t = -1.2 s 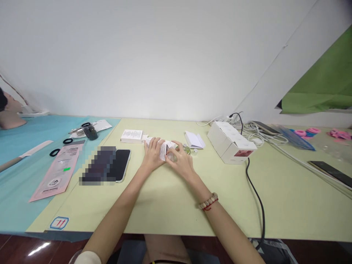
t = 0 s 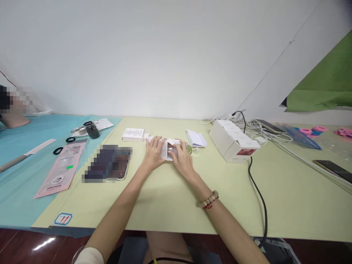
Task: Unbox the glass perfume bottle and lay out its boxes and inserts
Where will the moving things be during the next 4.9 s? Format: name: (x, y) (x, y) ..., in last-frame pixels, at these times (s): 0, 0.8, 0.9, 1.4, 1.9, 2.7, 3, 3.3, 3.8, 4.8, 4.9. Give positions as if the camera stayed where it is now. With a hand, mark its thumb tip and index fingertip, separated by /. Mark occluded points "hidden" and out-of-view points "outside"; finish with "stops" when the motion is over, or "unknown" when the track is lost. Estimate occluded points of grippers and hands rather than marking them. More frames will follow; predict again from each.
white carton with dark green picture: (163, 148) (156, 140) (156, 139) (154, 139) (148, 137) (146, 137) (147, 136) (146, 137) (147, 136) (154, 140) (160, 143)
shiny metal perfume cap: hidden (164, 156) (164, 155) (206, 140) (202, 150) (198, 149) (198, 149) (198, 149) (198, 149) hidden hidden
left hand: (168, 156)/(166, 140) (165, 146)/(150, 133) (165, 146)/(150, 133) (164, 145)/(148, 133) (158, 142)/(141, 133) (156, 141)/(141, 134) (156, 142)/(141, 134) (156, 142)/(140, 134) (156, 141)/(140, 134) (162, 148)/(146, 134) (165, 150)/(153, 135)
right hand: (172, 151)/(172, 146) (164, 159)/(164, 156) (164, 157)/(165, 155) (202, 140)/(204, 138) (199, 153)/(201, 151) (188, 200)/(172, 185) (190, 210)/(169, 191) (181, 204)/(167, 187) (171, 163)/(172, 163) (190, 144)/(194, 141) (181, 146)/(183, 142)

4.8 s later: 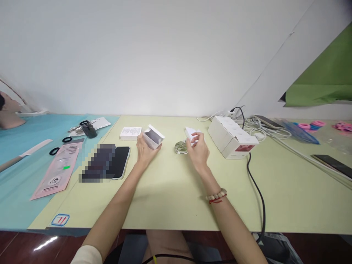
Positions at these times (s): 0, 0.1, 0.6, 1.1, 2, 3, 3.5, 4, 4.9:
white carton with dark green picture: (151, 138) (157, 141) (160, 146) (162, 150) (152, 141) (146, 142) (146, 142) (146, 142) (151, 142)
round glass perfume bottle: hidden hidden hidden hidden (168, 146) (176, 153) (183, 153) (182, 151) (182, 150)
left hand: (161, 146)/(144, 132) (163, 148)/(151, 133) (166, 155)/(161, 138) (168, 159)/(169, 144) (156, 146)/(153, 131) (177, 161)/(177, 148) (179, 162)/(180, 151) (184, 163)/(181, 151) (155, 152)/(150, 140)
right hand: (189, 142)/(193, 138) (179, 143)/(181, 139) (169, 150)/(167, 148) (168, 154)/(169, 153) (175, 147)/(175, 141) (188, 138)/(186, 136) (198, 136)/(195, 135) (194, 138)/(190, 137) (186, 141)/(182, 139)

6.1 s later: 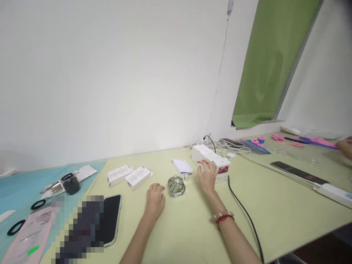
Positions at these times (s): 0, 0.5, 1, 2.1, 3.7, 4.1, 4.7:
white carton with dark green picture: (138, 177) (138, 177) (149, 183) (141, 175) (143, 176) stops
white cardboard insert: hidden hidden hidden (199, 158) hidden hidden (189, 163)
left hand: (161, 196)/(165, 190) (150, 190)/(146, 177) (151, 192)/(141, 179) (139, 185)/(131, 173) (137, 181)/(129, 178) (132, 179)/(125, 169) (130, 174)/(120, 170)
right hand: (201, 168)/(199, 163) (209, 168)/(229, 163) (179, 174)/(178, 173) (198, 170)/(197, 168) unknown

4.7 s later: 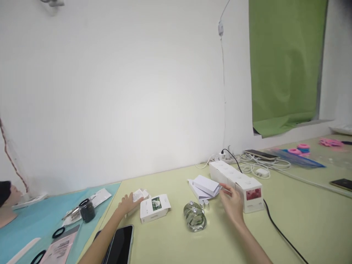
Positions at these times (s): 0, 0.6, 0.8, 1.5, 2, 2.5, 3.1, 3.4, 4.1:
white carton with dark green picture: (155, 208) (155, 208) (155, 208) (149, 199) (130, 199) (126, 202) (126, 202) (126, 202) (140, 198)
white carton with light green picture: (136, 197) (141, 186) (143, 197) (132, 200) (114, 206) (110, 208) (110, 208) (110, 208) (125, 201)
white carton with red picture: (250, 195) (250, 195) (250, 195) (252, 194) (247, 190) (251, 188) (250, 185) (253, 190) (255, 189)
left hand: (141, 200)/(132, 194) (134, 185)/(139, 195) (134, 193)/(135, 201) (154, 204)/(147, 194) (138, 193)/(133, 190) (168, 221)/(164, 208) (150, 216)/(148, 206) (145, 210)/(141, 201) (140, 201)/(132, 196)
right hand: (220, 191)/(221, 186) (219, 191)/(219, 186) (220, 191)/(220, 185) (223, 188)/(227, 181) (230, 186)/(259, 182) (231, 190)/(264, 185) (227, 186)/(261, 184) (234, 189)/(267, 189) (230, 188)/(258, 185)

